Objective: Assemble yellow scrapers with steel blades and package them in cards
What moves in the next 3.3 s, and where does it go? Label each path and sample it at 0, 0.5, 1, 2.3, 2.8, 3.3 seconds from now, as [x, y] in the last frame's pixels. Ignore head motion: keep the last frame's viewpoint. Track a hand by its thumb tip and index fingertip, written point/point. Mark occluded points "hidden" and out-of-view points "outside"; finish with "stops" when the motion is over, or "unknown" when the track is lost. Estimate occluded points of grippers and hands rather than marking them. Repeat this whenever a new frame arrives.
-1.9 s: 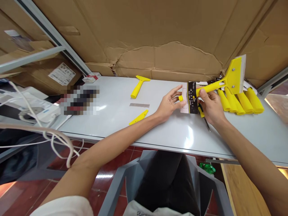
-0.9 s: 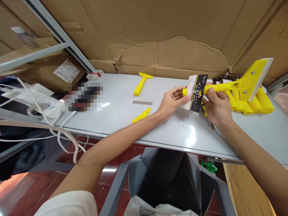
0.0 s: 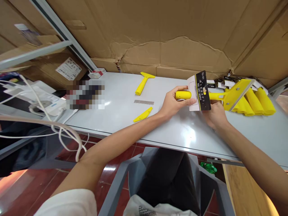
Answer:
assembled yellow scraper: [216, 96] [203, 75] [205, 82] [252, 93] [251, 96] [250, 98]
black and white packaging card: [199, 92] [197, 88] [223, 67] [248, 78] [248, 80] [248, 82]
left hand: [199, 102]/[191, 90] [198, 94]/[189, 96] [198, 100]/[192, 101] [200, 111]/[201, 112] [199, 107]/[199, 109] [194, 105]/[196, 106]
right hand: [197, 98]/[200, 95] [218, 84]/[205, 87] [222, 83]/[225, 90] [261, 81]/[273, 74] unknown

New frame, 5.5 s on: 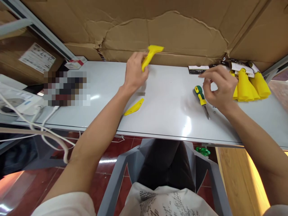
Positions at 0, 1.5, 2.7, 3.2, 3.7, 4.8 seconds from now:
yellow scraper handle: hidden [130, 47] [174, 83] [176, 83] [181, 85] [179, 85]
steel blade: [141, 94] hidden [206, 62] [204, 85] [209, 86] [207, 96]
right hand: [203, 82]/[199, 82] [139, 96]/[139, 94] [202, 73]/[205, 73] [204, 78]/[203, 79] [211, 84]/[210, 90] [205, 93]/[213, 98]

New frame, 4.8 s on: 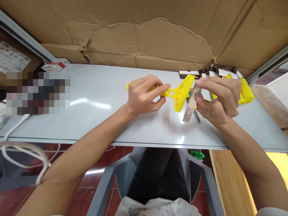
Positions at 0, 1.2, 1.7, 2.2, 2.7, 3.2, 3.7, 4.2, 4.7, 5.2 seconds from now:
yellow scraper handle: [162, 92] [152, 84] [154, 86] [155, 89] [155, 89] [156, 89] [156, 87] [141, 84] [126, 77] [142, 86]
steel blade: [192, 103] [181, 77] [182, 79] [185, 79] [185, 81] [186, 81] [183, 80] [164, 77] [146, 68] [161, 88]
yellow clamp plate: [124, 116] [124, 116] [124, 116] [124, 116] [124, 116] [124, 116] [124, 116] [124, 116] [124, 116] [165, 101]
left hand: [158, 94]/[169, 88] [148, 84]/[159, 78] [152, 86]/[164, 82] [153, 89]/[163, 84] [154, 87]/[163, 84] [154, 89]/[162, 85] [157, 89]/[167, 79] [154, 82]/[162, 77] [139, 73]/[142, 68] [150, 87]/[158, 88]
right hand: [193, 98]/[202, 102] [177, 96]/[186, 72] [175, 97]/[177, 100] [176, 96]/[179, 109] [176, 97]/[180, 110] [177, 96]/[180, 110] [175, 94]/[177, 102] [185, 79]/[183, 93] [141, 123]/[132, 119] [171, 103]/[163, 102]

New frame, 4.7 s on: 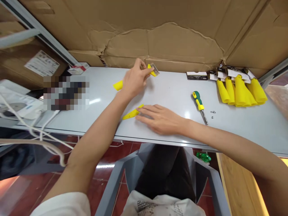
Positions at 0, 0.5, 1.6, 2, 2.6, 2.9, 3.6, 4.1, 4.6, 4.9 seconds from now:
yellow scraper handle: [136, 78] [150, 86] [165, 97] [165, 98] [163, 97] [163, 97] [162, 97] [160, 99] stops
steel blade: [155, 69] [168, 88] [170, 114] [169, 113] [174, 114] [173, 113] [174, 114] [177, 114] [179, 96] [176, 96]
yellow clamp plate: [133, 113] [172, 100] [178, 106] [176, 112] [172, 110] [172, 110] [172, 110] [173, 109] [173, 98] [172, 97]
left hand: [148, 74]/[151, 69] [158, 87]/[166, 88] [170, 109]/[173, 114] [172, 110]/[175, 110] [172, 105]/[175, 107] [172, 108]/[175, 107] [164, 111]/[175, 112] [171, 109]/[176, 112] [178, 102]/[174, 102] [177, 97]/[171, 101]
right hand: [149, 121]/[141, 117] [178, 103]/[171, 101] [183, 109]/[183, 104] [178, 110]/[178, 110] [176, 112]/[177, 110] [177, 111]/[175, 109] [179, 111]/[176, 112] [182, 111]/[176, 111] [176, 105]/[176, 106] [179, 100]/[177, 102]

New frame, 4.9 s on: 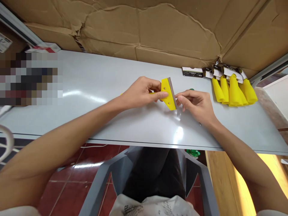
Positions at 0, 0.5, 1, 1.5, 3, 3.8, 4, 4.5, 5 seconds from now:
yellow scraper handle: [152, 94] [152, 98] [151, 100] [152, 104] [157, 104] [155, 103] [156, 102] [159, 105] [159, 106]
steel blade: [172, 93] [174, 97] [173, 102] [174, 106] hidden [178, 102] [178, 101] [182, 108] [182, 111]
yellow clamp plate: [168, 94] [170, 98] [169, 102] [170, 106] [176, 101] [173, 102] [173, 101] [178, 108] [177, 111]
left hand: [173, 95]/[166, 98] [173, 99]/[165, 102] [169, 102]/[160, 105] [171, 106]/[161, 109] [175, 105]/[173, 99] [174, 104]/[169, 102] [175, 105]/[169, 102] [177, 110]/[169, 109] [178, 113]/[170, 113]
right hand: [176, 98]/[173, 100] [174, 103]/[173, 105] [211, 103]/[211, 102] [207, 108]/[209, 108] [173, 102]/[176, 98] [211, 111]/[210, 107] [208, 111]/[209, 110] [176, 104]/[177, 105] [174, 110]/[176, 107]

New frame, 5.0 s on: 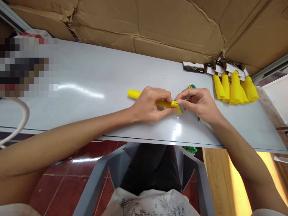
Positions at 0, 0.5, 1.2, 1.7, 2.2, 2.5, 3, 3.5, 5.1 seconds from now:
yellow scraper handle: [158, 102] [157, 101] [157, 98] [156, 97] [160, 103] [158, 106] [159, 106] [155, 98] [152, 107]
steel blade: [181, 107] [181, 106] [181, 97] [181, 98] [179, 112] [179, 121] [182, 116] [179, 97] [175, 104]
yellow clamp plate: [177, 107] [177, 106] [176, 101] [175, 99] [178, 110] [175, 117] [178, 113] [174, 98] [170, 105]
green and yellow screwdriver: [195, 101] [195, 101] [195, 101] [195, 101] [195, 101] [195, 101] [195, 101] [195, 101] [174, 67]
left hand: [177, 109]/[169, 109] [179, 107]/[169, 107] [182, 102]/[172, 100] [177, 99]/[174, 95] [176, 111]/[176, 111] [176, 117]/[171, 122] [174, 114]/[178, 118] [175, 99]/[173, 98] [169, 106]/[171, 104]
right hand: [174, 106]/[176, 103] [178, 101]/[176, 104] [176, 102]/[175, 98] [184, 92]/[188, 97] [179, 119]/[179, 111] [180, 116]/[179, 118] [186, 101]/[185, 104] [189, 97]/[190, 85] [187, 74]/[163, 28]

